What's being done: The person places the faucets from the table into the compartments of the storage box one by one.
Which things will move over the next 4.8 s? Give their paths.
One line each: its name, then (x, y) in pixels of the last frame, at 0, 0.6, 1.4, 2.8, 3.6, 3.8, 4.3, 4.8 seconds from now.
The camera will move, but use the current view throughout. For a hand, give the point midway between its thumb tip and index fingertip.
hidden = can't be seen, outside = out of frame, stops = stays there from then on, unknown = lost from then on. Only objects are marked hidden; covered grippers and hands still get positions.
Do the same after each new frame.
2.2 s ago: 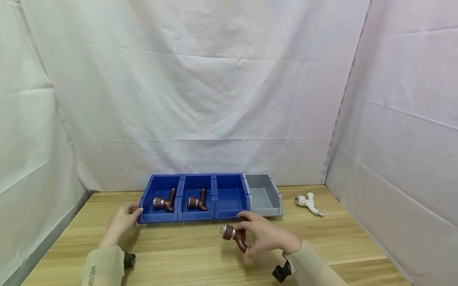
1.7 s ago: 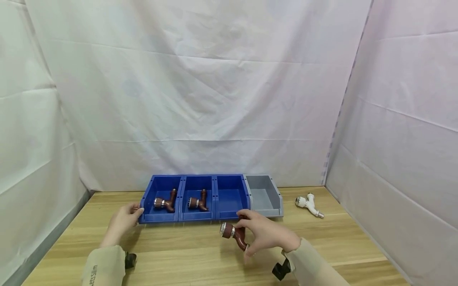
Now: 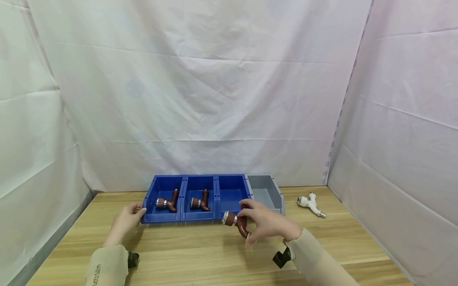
brown faucet: (238, 222) (238, 218) (236, 212) (236, 208) (234, 205) stops
right hand: (240, 233) (240, 228) (237, 223) (236, 218) (235, 215) stops

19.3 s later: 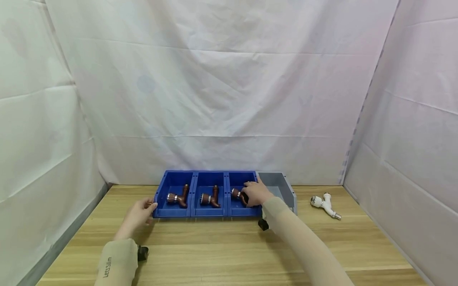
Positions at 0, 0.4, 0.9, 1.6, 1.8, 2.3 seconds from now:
right hand: (244, 201) (244, 201) (245, 202) (244, 201) (243, 201) (242, 192)

